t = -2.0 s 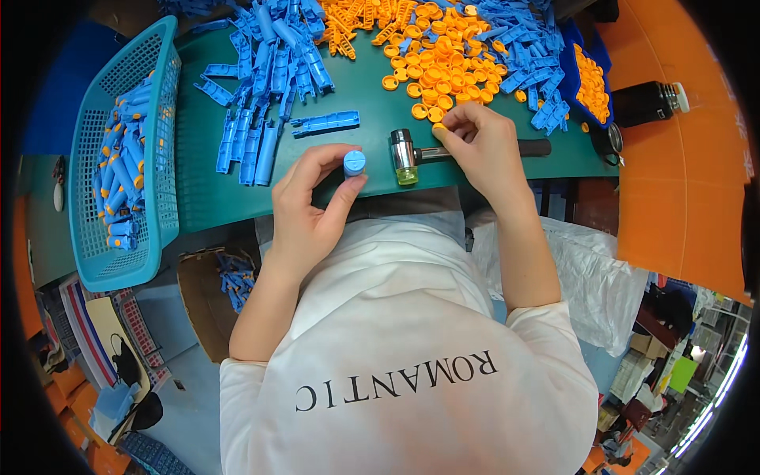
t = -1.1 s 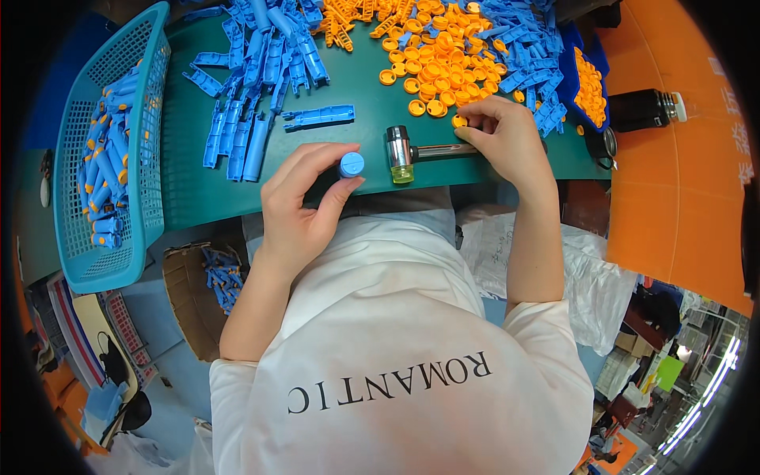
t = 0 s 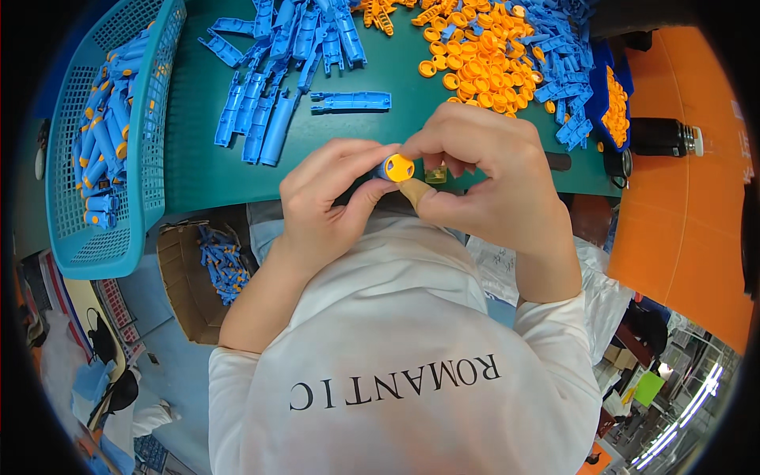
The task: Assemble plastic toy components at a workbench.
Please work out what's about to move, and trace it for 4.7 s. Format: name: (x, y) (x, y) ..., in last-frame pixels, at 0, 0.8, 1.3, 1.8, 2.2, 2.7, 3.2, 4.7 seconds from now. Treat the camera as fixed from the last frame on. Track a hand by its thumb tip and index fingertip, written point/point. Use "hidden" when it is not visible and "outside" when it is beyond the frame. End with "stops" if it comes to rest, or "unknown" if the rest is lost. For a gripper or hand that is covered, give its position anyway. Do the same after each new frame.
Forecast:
small mallet with yellow tip: (475, 159) (475, 159) (485, 155) (495, 182) (537, 169) (525, 152) stops
blue plastic tube: (387, 169) (383, 168) (382, 163) (382, 167) (72, 111) hidden hidden hidden
round orange cap: (399, 167) (395, 167) (392, 161) (388, 165) (66, 108) hidden hidden hidden
blue half shell: (351, 101) (351, 101) (351, 101) (351, 101) (351, 101) (398, 150) (401, 150) (389, 156)
left hand: (388, 181)/(394, 149) (384, 178)/(388, 148) (385, 175)/(390, 148) (383, 177)/(385, 150) (119, 113)/(70, 105) (371, 159)/(386, 137) (382, 167)/(391, 142) (378, 174)/(380, 127)
right hand: (415, 177)/(407, 159) (412, 173)/(400, 157) (480, 158)/(475, 139) (480, 192)/(469, 148) (521, 166)/(523, 147) (489, 134)/(493, 106) (388, 50)/(403, 35) (428, 153)/(427, 141)

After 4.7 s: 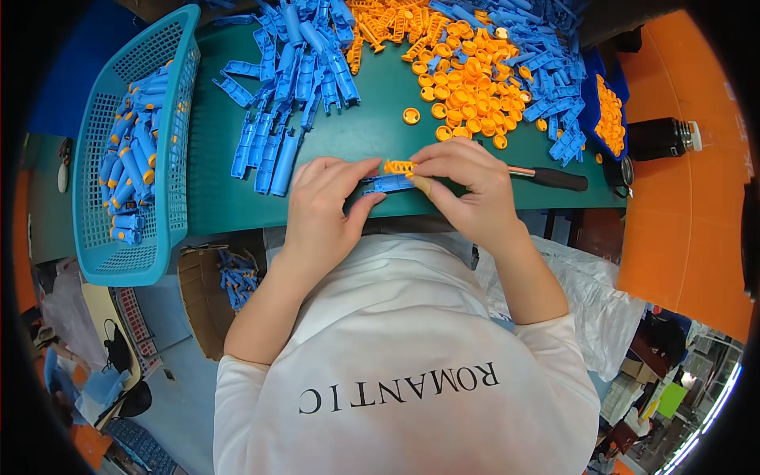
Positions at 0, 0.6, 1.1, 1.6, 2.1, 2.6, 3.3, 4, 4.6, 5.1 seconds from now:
blue half shell: (387, 184) (381, 141) stops
orange ribbed insert: (399, 167) (446, 131) (427, 165) (403, 139) (397, 186) (377, 195) (384, 198) (377, 197) stops
blue half shell: hidden hidden (346, 131) (344, 181) (375, 195) (371, 201) (383, 200) (375, 202) (380, 196) (374, 192)
left hand: (378, 201)/(376, 158) (350, 115)/(356, 85) (342, 162)/(341, 160) (323, 184)/(339, 164) (367, 214)/(365, 179) (365, 210)/(365, 180) (360, 208)/(375, 196) (363, 208)/(374, 186) (361, 206)/(375, 197) (358, 207)/(372, 198)
right hand: (421, 180)/(419, 169) (453, 153)/(456, 140) (438, 185)/(438, 171) (416, 161)/(417, 146) (412, 199)/(410, 190) (394, 206)/(391, 199) (397, 219)/(390, 199) (392, 206)/(386, 198) stops

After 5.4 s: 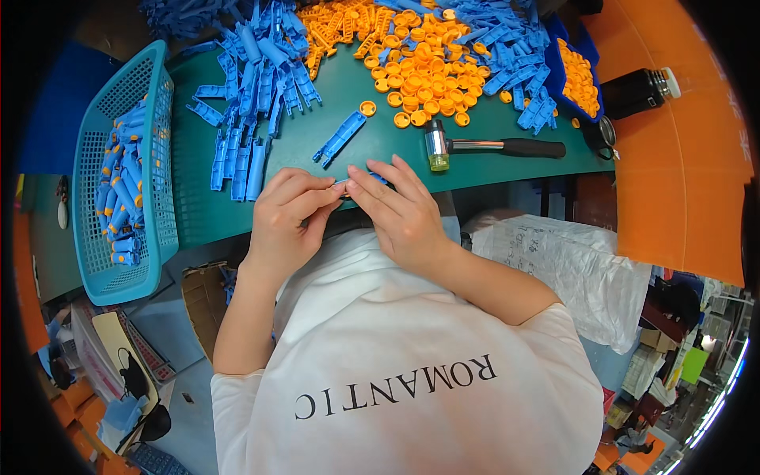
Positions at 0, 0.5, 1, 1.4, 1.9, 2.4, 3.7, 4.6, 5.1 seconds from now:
small mallet with yellow tip: (487, 146) (487, 146) (487, 146) (487, 146) (487, 146) (487, 146) (487, 146) (384, 185) (452, 156)
orange ribbed insert: (355, 186) (369, 173) (354, 167) (354, 167) (353, 177) (355, 184) (344, 189) (348, 185) (371, 220)
blue half shell: (362, 182) (371, 172) (358, 166) (358, 166) (350, 176) (352, 183) (348, 182) (346, 181) (372, 214)
blue half shell: hidden (521, 97) (425, 131) (351, 206) (354, 165) (355, 176) (348, 176) (346, 173) (372, 206)
left hand: (336, 200)/(340, 191) (349, 190)/(364, 172) (354, 200)/(351, 162) (338, 218)/(336, 194) (338, 188)/(325, 158) (336, 195)/(326, 162) (327, 198)/(339, 176) (320, 193)/(304, 162) (334, 235)/(333, 225)
right hand: (369, 201)/(350, 187) (509, 98)/(511, 85) (456, 147)/(456, 128) (386, 214)/(381, 194) (390, 168)/(382, 155) (391, 177)/(381, 166) (443, 168)/(436, 138) (385, 189)/(380, 173) (440, 179)/(428, 148)

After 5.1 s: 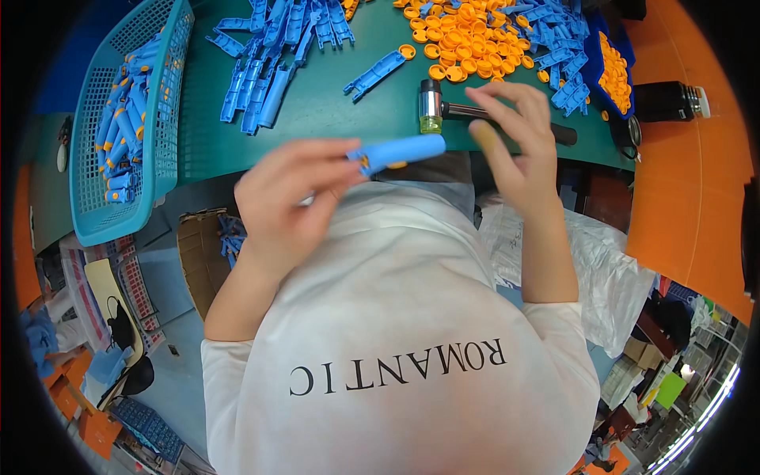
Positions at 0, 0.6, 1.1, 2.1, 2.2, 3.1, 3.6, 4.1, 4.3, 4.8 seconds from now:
small mallet with yellow tip: (484, 116) (484, 116) (484, 116) (484, 116) (484, 116) (484, 116) (484, 116) (515, 116) (476, 122) (541, 129)
blue half shell: (398, 157) (421, 190) (357, 119) (370, 130) (370, 131) (368, 134) (366, 132) (365, 130) (364, 130) (153, 91)
blue half shell: (398, 150) (422, 182) (357, 113) (371, 124) (371, 125) (368, 128) (365, 127) (364, 126) (364, 125) (154, 91)
round orange cap: (407, 51) (407, 51) (407, 51) (417, 52) (414, 47) (361, 109) (371, 122) (370, 120) (369, 120) (148, 86)
left hand: (352, 176)/(353, 164) (347, 197)/(376, 187) (363, 129)/(360, 92) (375, 137)/(370, 109) (375, 137)/(369, 111) stops
right hand: (471, 136)/(464, 100) (423, 198)/(426, 167) (420, 64)/(416, 41) (432, 69)/(427, 52) (427, 72)/(422, 54) (390, 135)/(372, 111) (425, 129)/(415, 86) (474, 125)/(469, 91) (452, 126)/(432, 86) (526, 125)/(523, 106)

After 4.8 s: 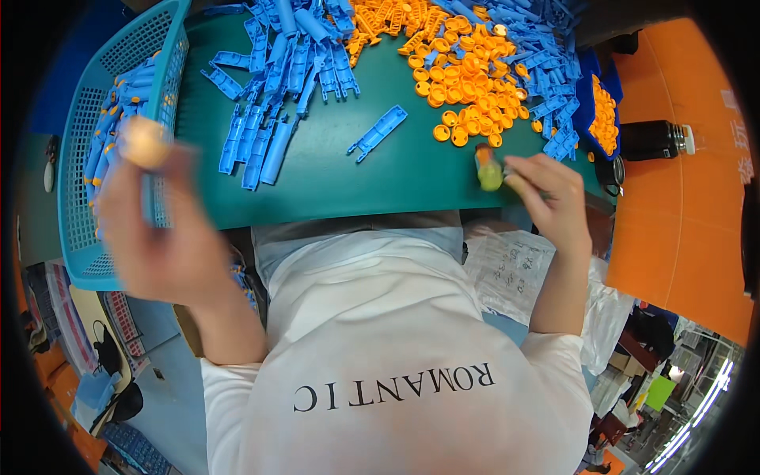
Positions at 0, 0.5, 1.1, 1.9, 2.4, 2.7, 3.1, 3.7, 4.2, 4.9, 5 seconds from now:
small mallet with yellow tip: (532, 182) (523, 164) stops
blue half shell: (378, 132) (389, 164) (383, 166) stops
blue half shell: hidden hidden (351, 107) (383, 123) (384, 139) (372, 128) (369, 134) (368, 142) (351, 147) (368, 142) (372, 139)
orange ribbed insert: hidden hidden hidden hidden (394, 87) (399, 86) (405, 84) (378, 116) (355, 145) (366, 142) (366, 140)
left hand: (201, 150)/(169, 132) (359, 174)/(365, 152) (368, 179)/(361, 154) (382, 185)/(370, 144) (362, 156)/(357, 135) (356, 144)/(350, 134) (348, 153)/(349, 136) (349, 160)/(347, 131) (349, 157)/(344, 117) (344, 157)/(350, 143) (345, 157)/(351, 137)
right hand: (518, 178)/(516, 160) (496, 155)/(496, 135) (367, 136)/(358, 117) (369, 56)/(357, 46) (403, 94)/(393, 84) (397, 94)/(396, 81) (411, 99)/(407, 88) (400, 125)/(394, 112) (385, 153)/(368, 143) (394, 172)/(385, 151) (403, 175)/(395, 163)

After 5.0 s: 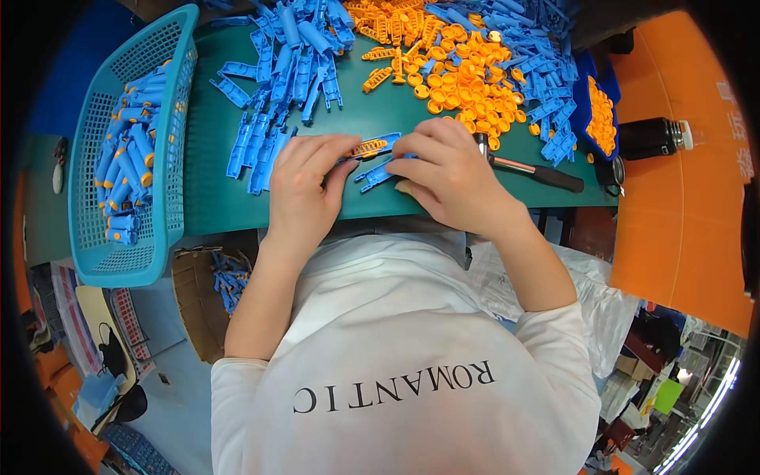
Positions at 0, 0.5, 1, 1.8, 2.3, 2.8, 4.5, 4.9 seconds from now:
small mallet with yellow tip: (520, 167) (520, 167) (520, 167) (520, 167) (519, 165) (465, 145) (452, 168) (452, 168)
blue half shell: (382, 173) (365, 187) (366, 141) (373, 143) (376, 146) (376, 146) (334, 174) (342, 169)
blue half shell: (374, 145) (370, 147) (366, 153) (371, 149) (375, 149) (374, 149) (332, 176) (338, 173)
orange ribbed insert: (369, 146) (365, 147) (363, 153) (369, 152) (370, 154) (369, 154) (343, 188) hidden
left hand: (349, 162)/(354, 143) (357, 192)/(351, 173) (350, 165)/(344, 117) (357, 164)/(358, 135) (343, 161)/(370, 141) (351, 164)/(366, 145) (347, 192)/(349, 155) (356, 174)/(352, 149)
right hand: (404, 179)/(397, 167) (399, 199)/(391, 178) (398, 148)/(388, 131) (395, 153)/(381, 134) (501, 167)/(503, 150) (445, 147)/(438, 128) (425, 187)/(431, 162) (436, 132)/(439, 126)

